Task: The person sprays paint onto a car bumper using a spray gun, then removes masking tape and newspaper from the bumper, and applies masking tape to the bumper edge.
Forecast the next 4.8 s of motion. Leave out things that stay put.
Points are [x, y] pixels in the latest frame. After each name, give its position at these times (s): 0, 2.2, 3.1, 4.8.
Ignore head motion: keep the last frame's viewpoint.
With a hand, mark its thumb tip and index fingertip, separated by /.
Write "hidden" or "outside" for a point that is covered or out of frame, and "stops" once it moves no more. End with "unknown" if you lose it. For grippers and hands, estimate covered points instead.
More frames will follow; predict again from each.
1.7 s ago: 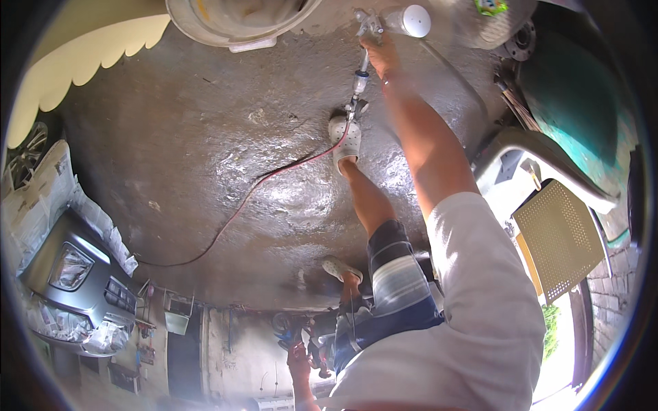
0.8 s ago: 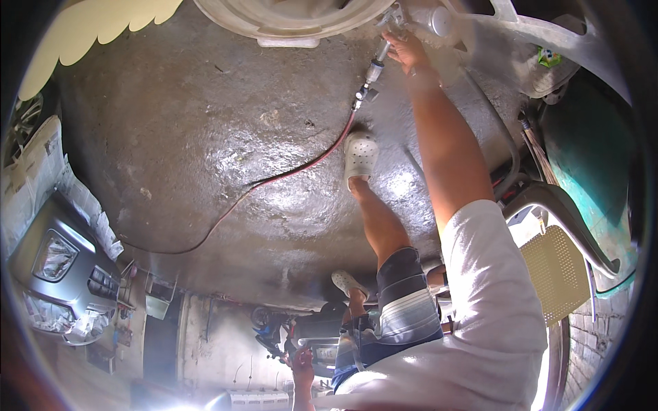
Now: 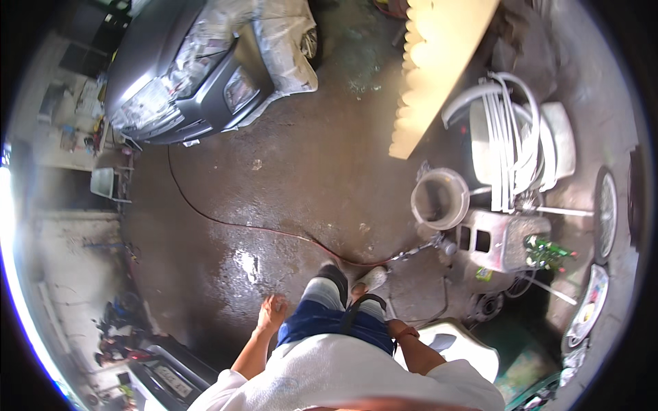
left hand: [285, 305]/[282, 298] outside outside outside
right hand: [385, 330]/[386, 325] [354, 33]/[359, 36] outside outside

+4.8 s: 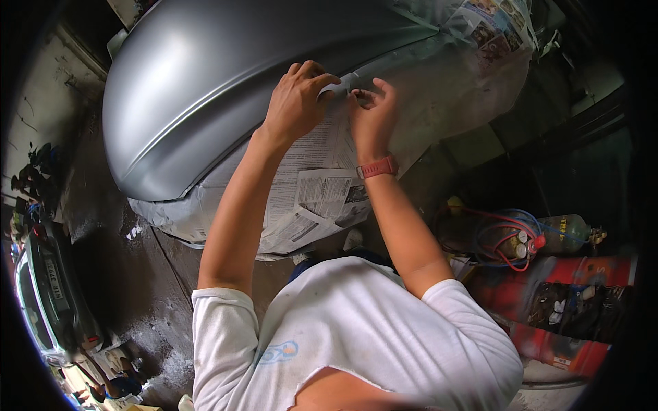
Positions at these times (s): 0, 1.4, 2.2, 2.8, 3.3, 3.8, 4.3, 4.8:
taped newspaper masking sheet: [337, 113] [327, 112] [327, 128] [336, 126] [327, 125] [313, 129] [319, 132] [324, 134]
left hand: [328, 93]/[337, 82] [330, 84]/[335, 82] [325, 115]/[316, 102] [331, 102]/[326, 98] [316, 103]/[314, 102] [298, 118]/[295, 111] [307, 118]/[305, 107] [317, 116]/[315, 111]
right hand: [349, 94]/[372, 80] [315, 115]/[322, 113] [340, 99]/[335, 88] [334, 92]/[335, 87] [334, 89]/[336, 87] [332, 88]/[330, 84] [328, 115]/[319, 99] [330, 115]/[318, 99]

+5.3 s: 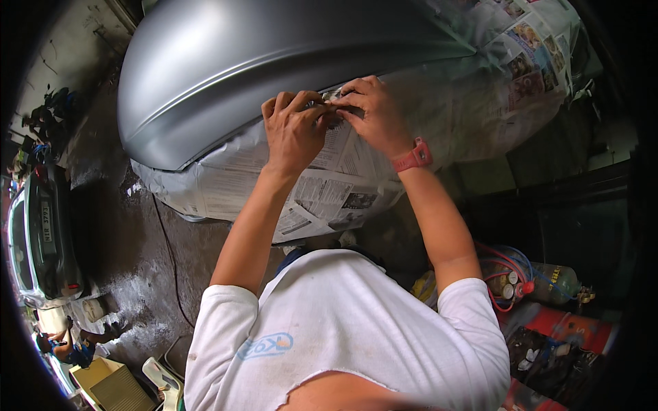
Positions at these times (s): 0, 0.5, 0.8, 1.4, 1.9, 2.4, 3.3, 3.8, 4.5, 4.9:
left hand: [326, 114]/[327, 109] [327, 115]/[328, 107] [326, 120]/[332, 103] [327, 115]/[328, 108] [326, 114]/[327, 109] [321, 118]/[323, 113] [318, 123]/[326, 107] [321, 126]/[330, 102] [315, 120]/[307, 108] [307, 125]/[302, 114]
right hand: [342, 112]/[335, 101] [339, 107]/[339, 103] [343, 113]/[337, 99] [339, 110]/[339, 103] [339, 109]/[337, 102] [345, 109]/[344, 103] [344, 94]/[347, 92] [354, 103]/[341, 93] [352, 115]/[341, 93] [360, 125]/[343, 94]

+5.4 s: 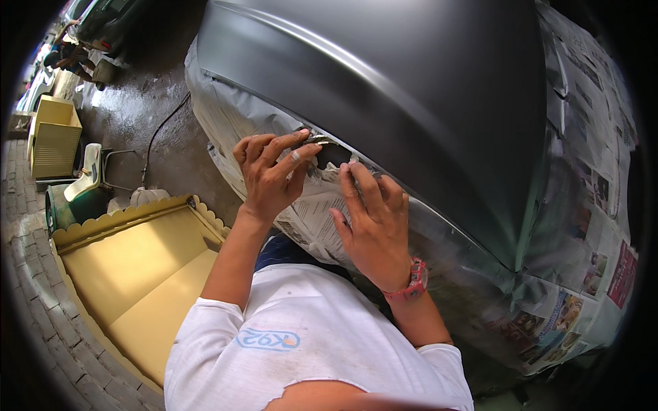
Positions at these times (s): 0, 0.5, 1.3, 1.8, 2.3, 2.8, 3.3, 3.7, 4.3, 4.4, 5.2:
left hand: [304, 156]/[317, 147] [305, 157]/[316, 148] [321, 164]/[321, 152] [308, 161]/[317, 143] [306, 146]/[303, 126] [295, 143]/[293, 128] [291, 146]/[290, 130] [300, 151]/[302, 133] [303, 180]/[329, 159] [300, 177]/[329, 161] [303, 171]/[334, 161]
right hand: [338, 213]/[346, 168] [342, 217]/[357, 168] [347, 222]/[340, 185] [354, 217]/[350, 179] [342, 220]/[356, 174] [336, 222]/[351, 174] [332, 225]/[347, 175] [342, 223]/[350, 178] [362, 195]/[370, 181] [363, 193]/[371, 182] [370, 188]/[387, 182]

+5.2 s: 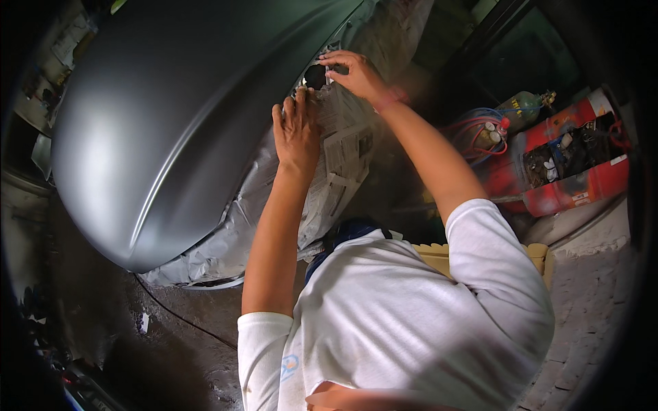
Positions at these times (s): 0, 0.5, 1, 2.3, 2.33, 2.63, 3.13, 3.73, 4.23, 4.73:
left hand: [316, 129]/[311, 91] [312, 130]/[308, 90] [317, 129]/[313, 90] [320, 146]/[306, 103] [320, 147]/[305, 104] [323, 147]/[305, 106] [318, 139]/[298, 106] [322, 129]/[310, 92] [313, 136]/[299, 103] [317, 149]/[317, 114]

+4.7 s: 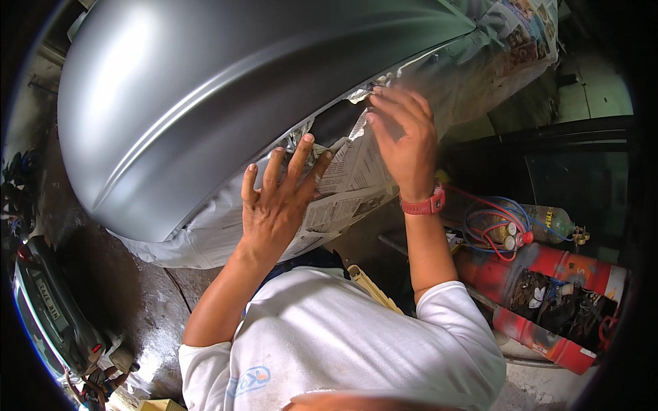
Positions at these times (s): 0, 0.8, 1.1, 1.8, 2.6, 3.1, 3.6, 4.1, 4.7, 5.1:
taped newspaper masking sheet: [347, 149] [346, 151] [344, 156] [333, 166] [339, 155] [345, 161] [349, 157] [287, 197] hidden hidden
left hand: [309, 193]/[325, 159] [336, 188]/[336, 143] [325, 193]/[335, 156] [306, 196]/[297, 157] [332, 170]/[332, 122] [337, 159]/[344, 116] [339, 162]/[342, 129] [214, 275]/[197, 261] [124, 336]/[116, 333] [140, 315]/[143, 315]
right hand: [366, 118]/[375, 99] [342, 129]/[368, 128] [353, 125]/[367, 130] [363, 123]/[373, 96] [358, 133]/[346, 108] [353, 138]/[351, 129] [360, 142]/[362, 106] [320, 214]/[350, 155] [97, 320]/[88, 306] [79, 278]/[75, 273]

